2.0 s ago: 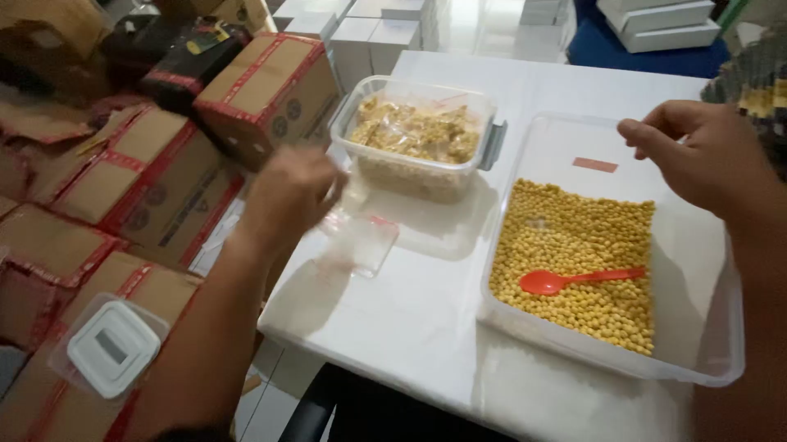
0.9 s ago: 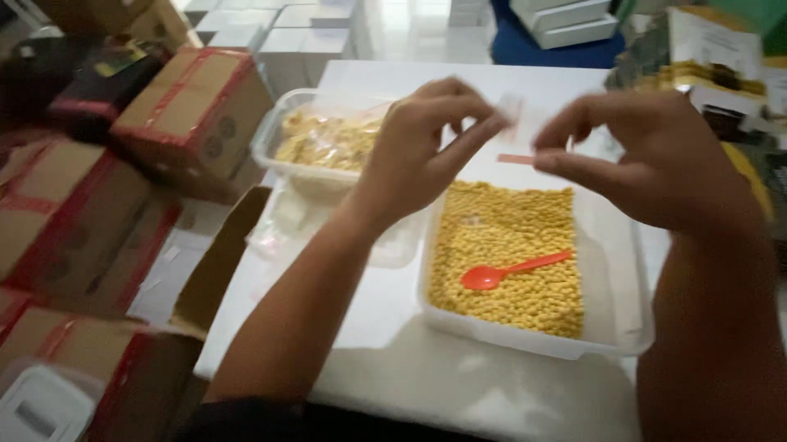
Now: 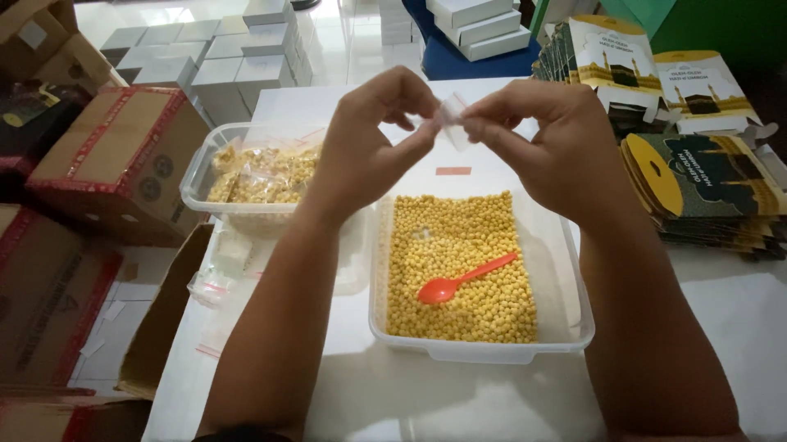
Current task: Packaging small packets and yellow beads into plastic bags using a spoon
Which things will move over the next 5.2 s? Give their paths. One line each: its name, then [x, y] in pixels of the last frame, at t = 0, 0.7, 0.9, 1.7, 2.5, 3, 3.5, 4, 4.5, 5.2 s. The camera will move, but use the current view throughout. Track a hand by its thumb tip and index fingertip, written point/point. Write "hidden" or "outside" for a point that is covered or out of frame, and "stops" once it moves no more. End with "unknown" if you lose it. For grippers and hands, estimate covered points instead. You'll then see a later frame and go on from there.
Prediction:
red plastic spoon: [464, 280] [464, 280] [464, 280] [464, 280] [464, 280] [464, 280] [464, 280] [444, 223] [444, 237] [443, 262]
small clear zip bag: [451, 120] [457, 126] [461, 127] [464, 138] [469, 130] [474, 141] [459, 132] [455, 134] stops
left hand: [443, 121]/[430, 118] [479, 141]/[442, 154] [470, 138]/[457, 165] [457, 149]/[437, 160] [474, 154]/[475, 104] [487, 150]/[485, 124] [471, 150]/[459, 122] stops
right hand: [462, 124]/[459, 121] [446, 143]/[466, 146] [448, 156]/[463, 155] [474, 150]/[484, 155] [470, 131]/[470, 142] [483, 133]/[499, 149] [477, 236]/[481, 240] [459, 246]/[467, 244] [444, 227]/[445, 220] [455, 251]/[462, 248]

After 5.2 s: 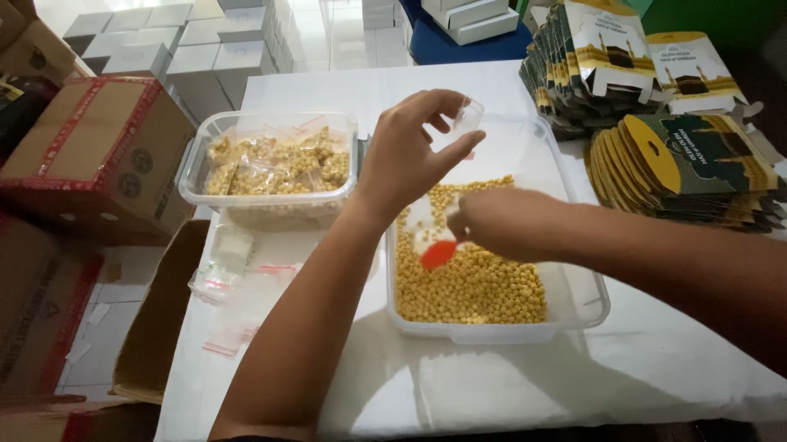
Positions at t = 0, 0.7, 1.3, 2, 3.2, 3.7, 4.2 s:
red plastic spoon: [451, 247] [504, 221] [556, 138] [512, 211] [576, 124] [541, 130] [473, 238]
small clear zip bag: [465, 119] [474, 149] [472, 159] [477, 138] [472, 150] [470, 160] [467, 127]
left hand: [481, 134]/[465, 105] [486, 163]/[484, 142] [492, 180]/[487, 149] [490, 150]/[476, 126] [494, 167]/[481, 136] [492, 177]/[488, 146] [485, 121]/[474, 102]
right hand: [463, 235]/[470, 232] [510, 219]/[509, 229] [570, 136]/[562, 141] [527, 207]/[519, 219] [595, 122]/[593, 129] [562, 118]/[570, 139] [484, 228]/[491, 236]

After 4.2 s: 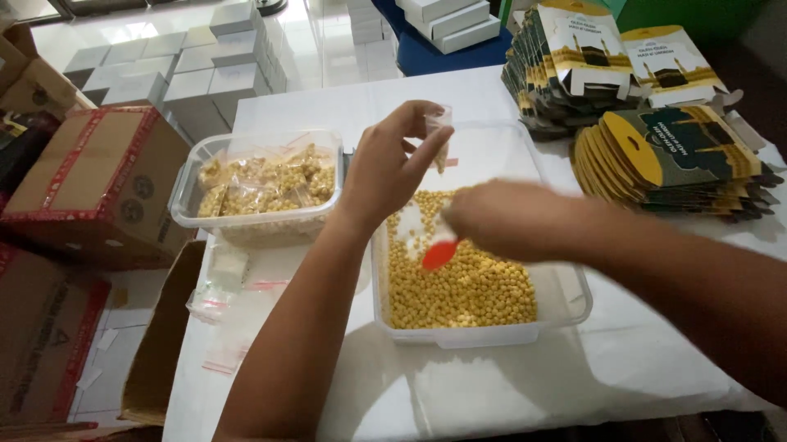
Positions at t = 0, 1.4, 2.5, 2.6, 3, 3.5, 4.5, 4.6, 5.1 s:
red plastic spoon: [451, 244] [520, 143] [514, 135] [511, 127] [462, 292] stops
small clear zip bag: [439, 138] [453, 164] [452, 164] [450, 157] [437, 128] [426, 148] [445, 160] [444, 156] [326, 115]
left hand: [454, 131]/[444, 113] [470, 185]/[465, 154] [470, 181]/[464, 150] [464, 163]/[459, 150] [459, 135]/[438, 112] [458, 156]/[431, 105] [440, 128]/[438, 137] [442, 128]/[436, 135] [337, 100]/[299, 47]
right hand: [465, 234]/[472, 241] [540, 138]/[552, 148] [533, 131]/[551, 145] [553, 122]/[553, 143] [461, 274]/[474, 286] [435, 151]/[449, 149] [444, 131]/[458, 136] [448, 126]/[456, 134] [447, 123]/[455, 123]

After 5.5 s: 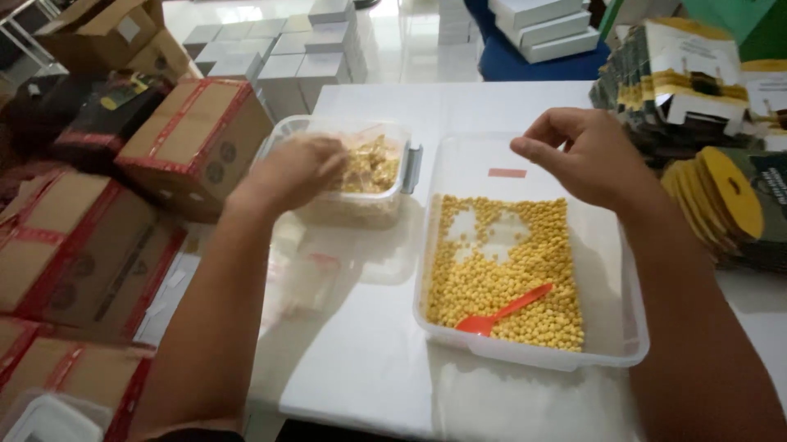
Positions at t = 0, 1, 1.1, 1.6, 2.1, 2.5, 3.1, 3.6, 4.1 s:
small clear zip bag: hidden [274, 304] [296, 261] [532, 106] [525, 105] [515, 116] [523, 141] [520, 157] [529, 161]
left hand: [346, 156]/[348, 159] [267, 297]/[268, 290] [287, 259]/[281, 267] [542, 122]/[536, 133] [539, 131]/[520, 134] [500, 103]/[497, 102] [540, 151]/[523, 168] [519, 150]/[510, 176] [523, 151]/[509, 164]
right hand: [514, 144]/[527, 156] [519, 146]/[532, 155] [517, 150]/[533, 157] [532, 134]/[550, 127] [522, 147]/[536, 104] [539, 127]/[528, 134] [510, 156]/[521, 171] [526, 154]/[525, 168] [532, 147]/[532, 156]

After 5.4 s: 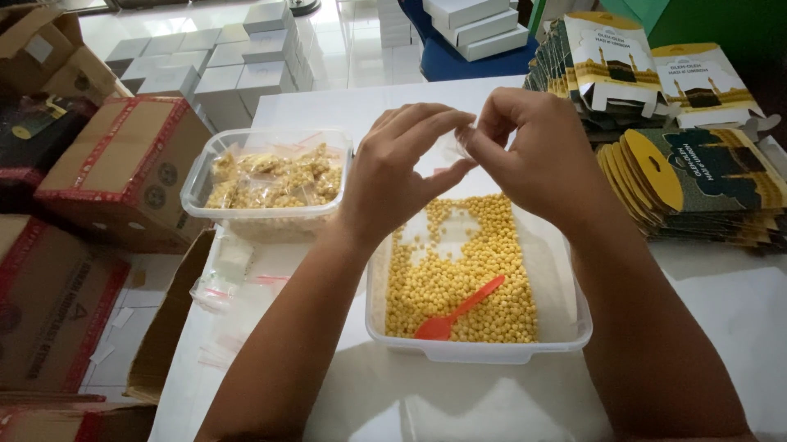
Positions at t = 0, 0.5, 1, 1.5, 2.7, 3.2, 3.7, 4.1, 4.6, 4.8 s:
red plastic spoon: [457, 313] [456, 316] [437, 276] [449, 269] [535, 183] [529, 158] [526, 163] [454, 270] [450, 304] [456, 281]
small clear zip bag: [456, 145] [445, 152] [446, 153] [446, 153] [450, 174] [453, 182] [454, 183] [447, 157] [446, 145] [445, 148]
left hand: [475, 155]/[468, 121] [465, 169]/[458, 126] [465, 169]/[458, 128] [466, 170]/[461, 129] [472, 186]/[467, 161] [477, 202]/[474, 166] [478, 205]/[476, 174] [466, 161]/[458, 132] [464, 146]/[457, 120] [464, 148]/[458, 122]
right hand: [458, 131]/[491, 152] [468, 302]/[464, 298] [448, 268]/[454, 275] [459, 260]/[480, 274] [550, 183]/[560, 190] [556, 159]/[568, 156] [553, 158]/[573, 165] [468, 259]/[469, 264] [468, 294]/[461, 297] [469, 272]/[467, 280]

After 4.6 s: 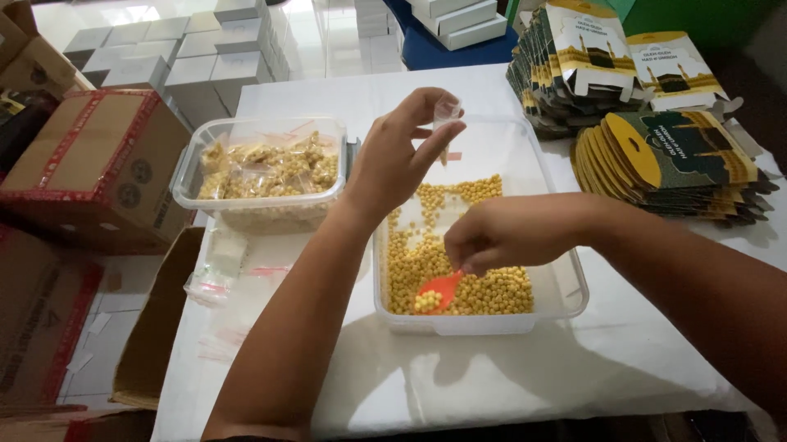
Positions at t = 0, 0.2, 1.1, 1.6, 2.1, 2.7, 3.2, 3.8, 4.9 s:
red plastic spoon: [454, 279] [458, 257] [482, 233] [535, 140] [525, 134] [489, 204] [451, 295] [513, 177] [526, 139]
small clear zip bag: [445, 125] [445, 128] [449, 136] [445, 154] [452, 162] [447, 135] [437, 121] [444, 137] [452, 159]
left hand: [464, 125]/[455, 101] [464, 127]/[456, 103] [471, 153]/[463, 118] [468, 168]/[462, 143] [474, 178]/[469, 149] [464, 129]/[453, 110] [450, 112]/[445, 92] [466, 148]/[461, 122] [478, 180]/[471, 150]
right hand: [469, 269]/[462, 274] [469, 249]/[467, 257] [496, 223]/[494, 228] [551, 143]/[562, 144] [539, 132]/[557, 140] [511, 202]/[516, 206] [465, 282]/[473, 290] [528, 177]/[533, 184] [541, 134]/[560, 144]

